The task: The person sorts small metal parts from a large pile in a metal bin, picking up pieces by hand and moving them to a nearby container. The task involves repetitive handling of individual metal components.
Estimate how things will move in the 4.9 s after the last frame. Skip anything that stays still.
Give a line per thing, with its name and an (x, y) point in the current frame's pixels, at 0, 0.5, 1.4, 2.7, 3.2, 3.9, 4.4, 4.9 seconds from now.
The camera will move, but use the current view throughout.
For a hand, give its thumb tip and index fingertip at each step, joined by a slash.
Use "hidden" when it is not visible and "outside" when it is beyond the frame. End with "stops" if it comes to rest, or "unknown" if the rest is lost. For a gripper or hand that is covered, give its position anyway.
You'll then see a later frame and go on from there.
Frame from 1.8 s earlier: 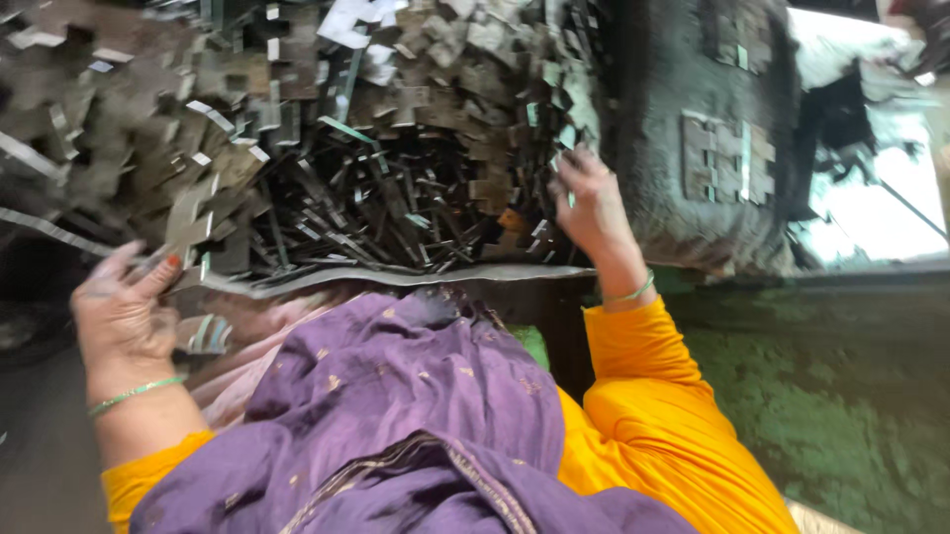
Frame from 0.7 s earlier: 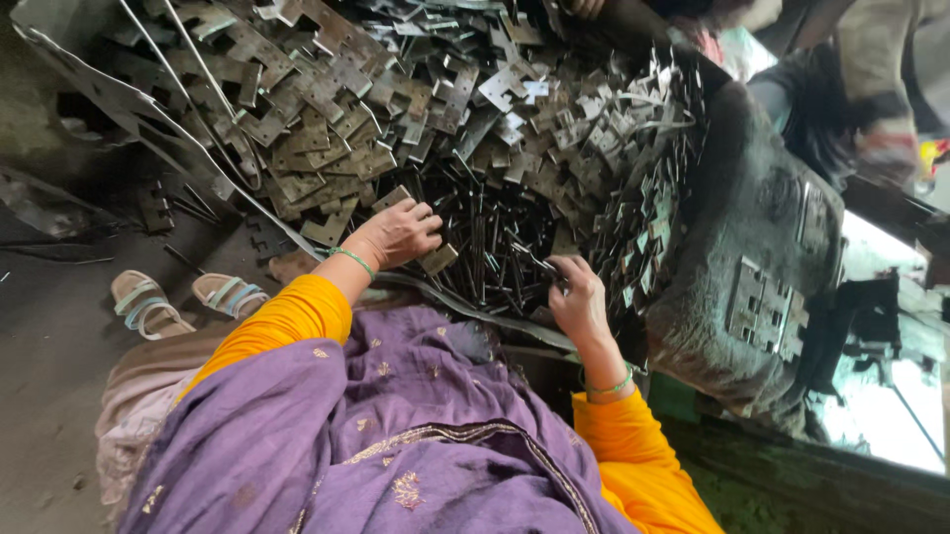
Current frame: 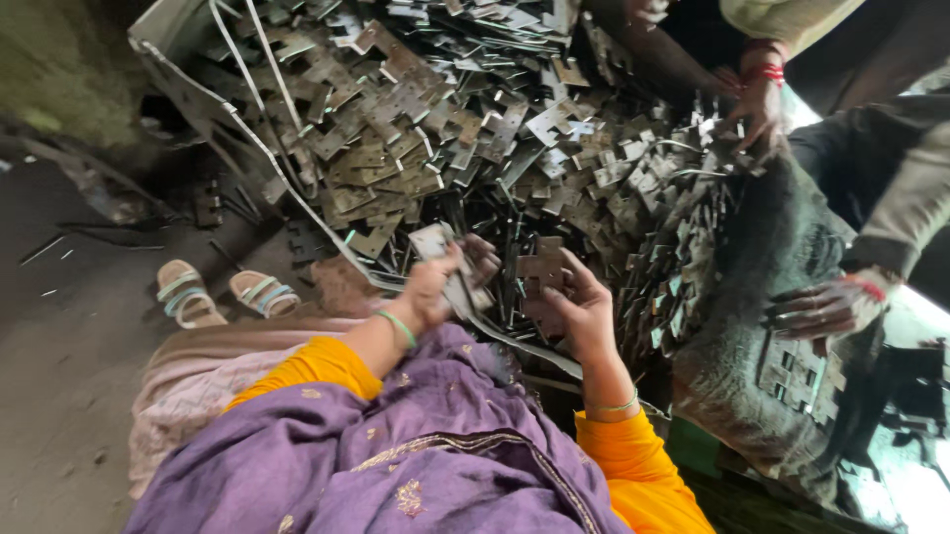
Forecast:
notched steel hinge leaf: (448, 267) (535, 271) (779, 363) hidden hidden hidden hidden hidden
dark steel hinge leaf: (543, 279) (547, 273) (789, 369) hidden hidden hidden hidden hidden
notched steel hinge leaf: hidden hidden (465, 182) (419, 201) (451, 258) (426, 248) (492, 255) (812, 318)
dark steel hinge leaf: hidden hidden hidden (636, 261) (548, 310) (545, 262) (504, 258) (823, 323)
left hand: (454, 240)/(472, 241) (495, 266)/(488, 230) (454, 230)/(458, 214) (435, 219)/(443, 208) (444, 256)/(450, 249) (444, 231)/(454, 223) (510, 281)/(489, 246) (429, 217)/(400, 174)
right hand: (546, 289)/(556, 248) (565, 295)/(570, 258) (649, 343)/(673, 315) (636, 263)/(642, 249) (562, 308)/(566, 277) (551, 292)/(554, 263) (513, 297)/(517, 265) (773, 331)/(798, 320)

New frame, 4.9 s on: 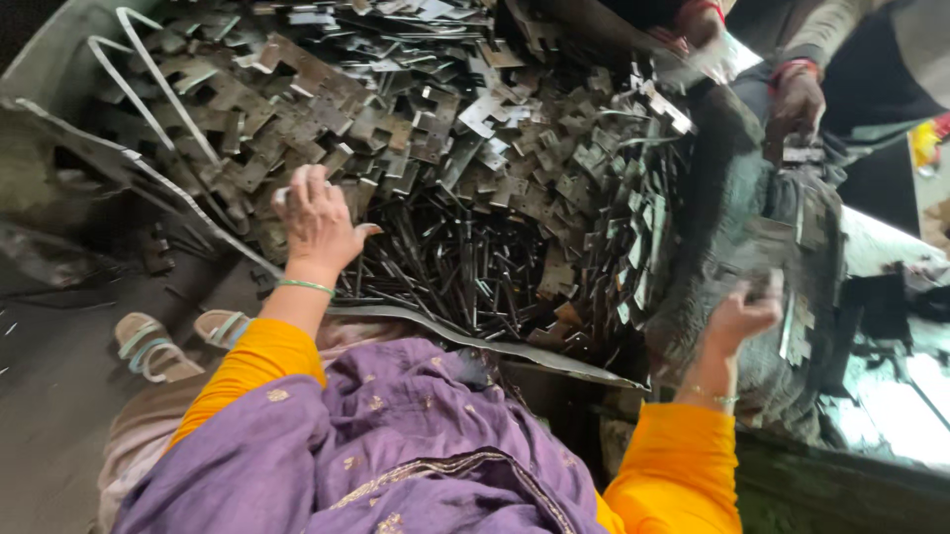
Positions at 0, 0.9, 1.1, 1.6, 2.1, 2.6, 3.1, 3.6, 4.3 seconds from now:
notched steel hinge leaf: (763, 260) (728, 284) (728, 284) (728, 284) (728, 284) (728, 284) (728, 284) (728, 284) hidden
dark steel hinge leaf: (773, 263) (738, 286) (738, 286) (738, 286) (738, 286) (738, 286) (738, 286) (738, 286) hidden
notched steel hinge leaf: hidden hidden (361, 189) (402, 243) (423, 278) (348, 256) (380, 281) (431, 278) (751, 285)
dark steel hinge leaf: hidden hidden hidden hidden (518, 208) (545, 232) (465, 260) (439, 276) (757, 290)
left hand: (371, 230)/(332, 192) (341, 237)/(344, 226) (344, 241)/(331, 206) (385, 253)/(390, 250) (411, 278)/(425, 262) (377, 248)/(370, 222) (390, 255)/(414, 247) (443, 286)/(426, 251) (384, 237)/(369, 226)
right hand: (730, 278)/(752, 263) (526, 217)/(528, 175) (531, 216)/(534, 174) (529, 221)/(538, 181) (541, 239)/(542, 187) (576, 215)/(580, 200) (472, 265)/(473, 224) (465, 296)/(451, 258) (724, 307)/(744, 277)

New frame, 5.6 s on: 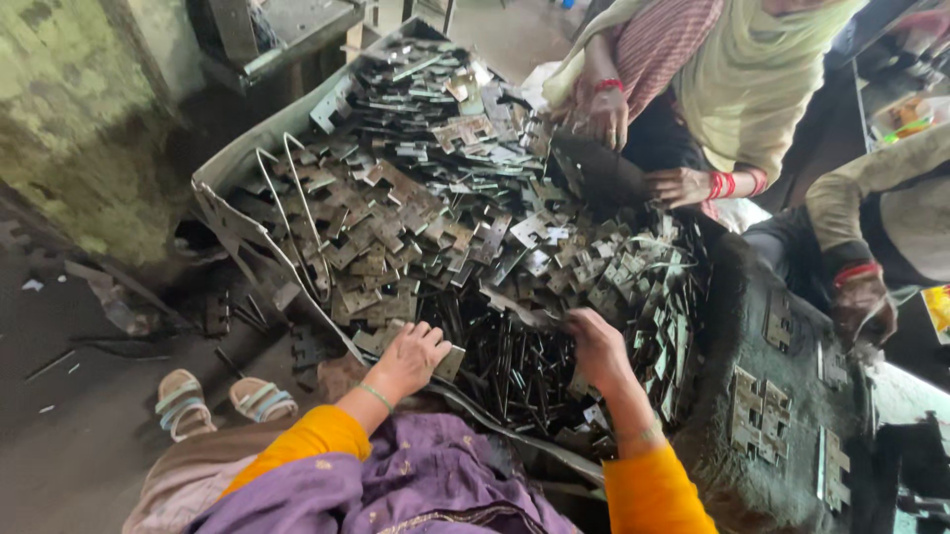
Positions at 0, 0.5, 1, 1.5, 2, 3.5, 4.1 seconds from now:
notched steel hinge leaf: (430, 353) (379, 325) (445, 370) (502, 357) (621, 387) (803, 450) (803, 450)
dark steel hinge leaf: (552, 319) (571, 349) (480, 350) (514, 357) (635, 392) (814, 454) (814, 454)
notched steel hinge leaf: hidden hidden hidden hidden (397, 313) (437, 337) (460, 359)
left hand: (434, 356)/(440, 350) (383, 310)/(390, 304) (437, 340)/(464, 340) (470, 366)/(450, 320) (399, 332)/(394, 318) (422, 339)/(432, 332) (452, 353)/(462, 345)
right hand: (578, 329)/(570, 314) (591, 341)/(580, 327) (506, 393)/(482, 382) (530, 382)/(521, 348) (634, 423)/(630, 386) (565, 342)/(567, 334) (546, 332)/(532, 296)

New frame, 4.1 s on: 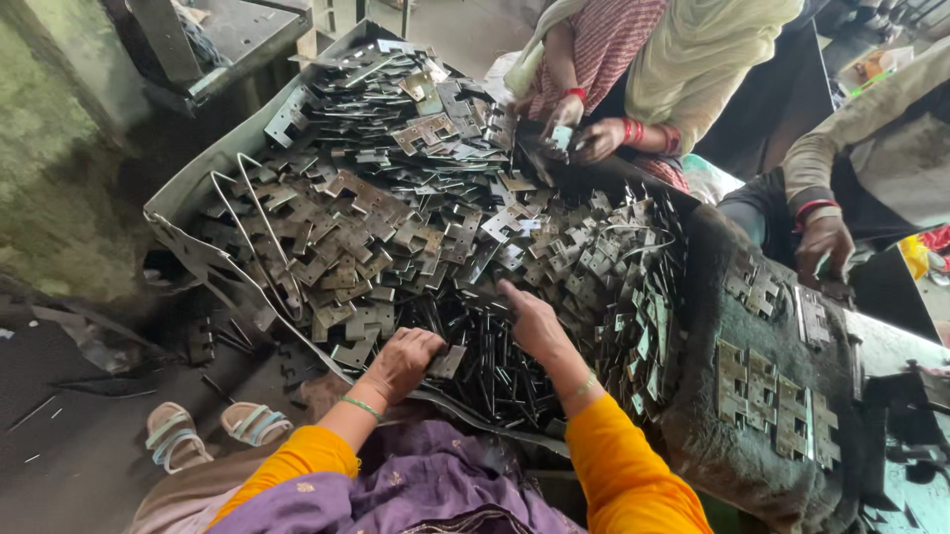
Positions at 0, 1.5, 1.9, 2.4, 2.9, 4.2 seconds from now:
notched steel hinge leaf: (436, 357) (455, 333) (517, 348) (662, 344) (807, 414) hidden
dark steel hinge leaf: (497, 294) (466, 329) (526, 347) (673, 350) (815, 421) hidden
notched steel hinge leaf: hidden hidden hidden hidden (334, 306) (352, 327)
left hand: (428, 353)/(437, 344) (468, 365)/(450, 327) (347, 330)/(333, 305) (347, 328)/(332, 309) (349, 321)/(339, 306) (362, 325)/(371, 288)
right hand: (521, 321)/(502, 287) (492, 364)/(482, 338) (547, 364)/(535, 344) (681, 381)/(679, 365) (796, 389)/(814, 375) (549, 345)/(549, 329)

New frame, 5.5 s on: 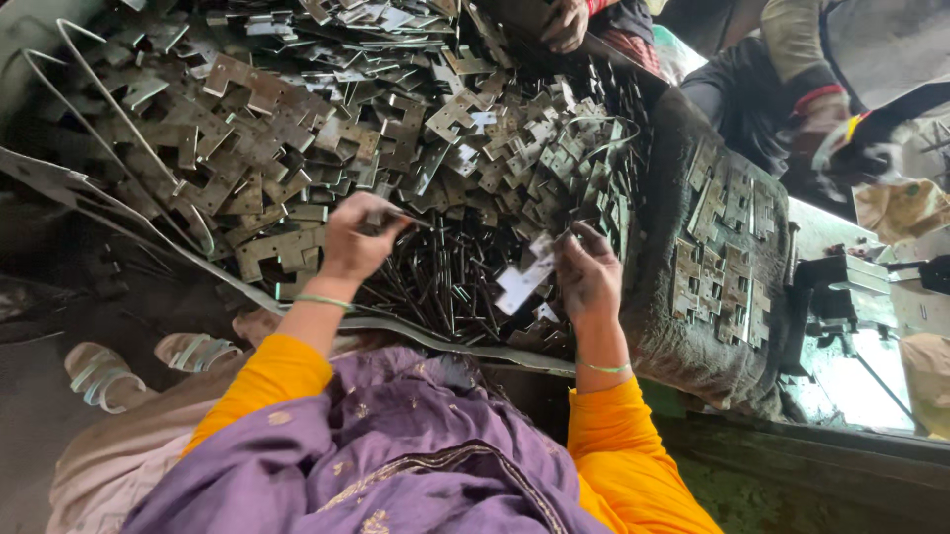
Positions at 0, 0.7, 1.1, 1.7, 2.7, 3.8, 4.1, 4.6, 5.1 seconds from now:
notched steel hinge leaf: (377, 215) (393, 297) (439, 269) (735, 270) hidden hidden hidden hidden hidden
shiny steel hinge leaf: (527, 273) (407, 299) (452, 266) (741, 275) hidden hidden hidden hidden hidden
notched steel hinge leaf: hidden hidden hidden hidden hidden (363, 282) (370, 276) (340, 255) (399, 291)
rusty steel hinge leaf: hidden hidden hidden hidden hidden (492, 236) (503, 267) (492, 250) (411, 287)
brownish steel hinge leaf: hidden hidden hidden hidden hidden (490, 258) (467, 247) stops
left hand: (401, 219)/(388, 213) (377, 264)/(405, 268) (407, 284)/(392, 244) (332, 239)/(331, 227) (325, 231)/(316, 221) (368, 285)/(372, 284) (370, 275)/(370, 275) (354, 234)/(352, 222) (382, 258)/(418, 260)
right hand: (567, 243)/(569, 228) (400, 280)/(395, 238) (468, 281)/(458, 247) (718, 275)/(748, 250) (503, 275)/(524, 257) (537, 246)/(539, 234) (527, 261)/(530, 259) (510, 284)/(500, 264) (408, 270)/(384, 233)

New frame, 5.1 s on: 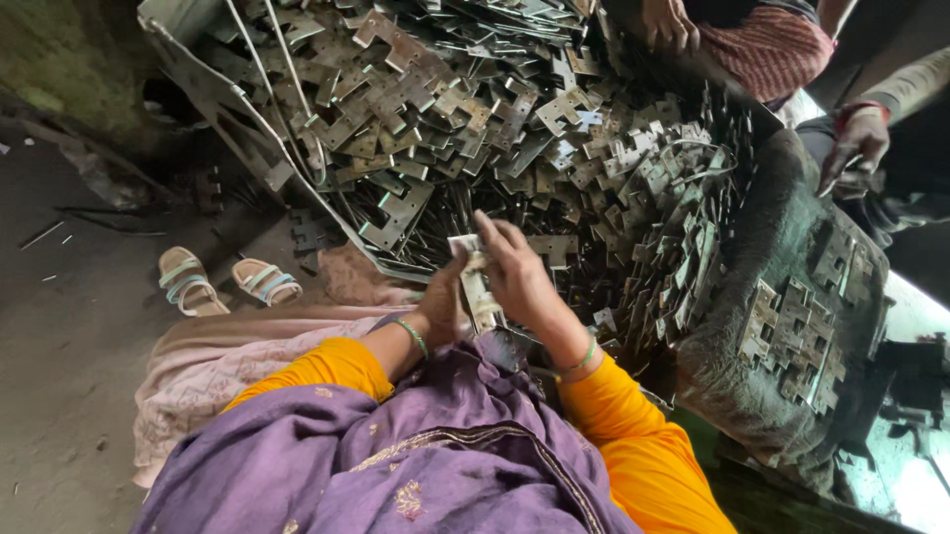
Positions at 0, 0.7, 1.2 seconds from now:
notched steel hinge leaf: (472, 282) (803, 343) hidden
rusty steel hinge leaf: (484, 282) (807, 351) hidden
notched steel hinge leaf: (396, 212) (396, 212) (418, 218)
left hand: (463, 247)/(495, 258) (402, 255)/(398, 216) (400, 244)/(419, 230)
right hand: (487, 264)/(476, 223) (777, 335)/(809, 316) (656, 334)/(661, 315)

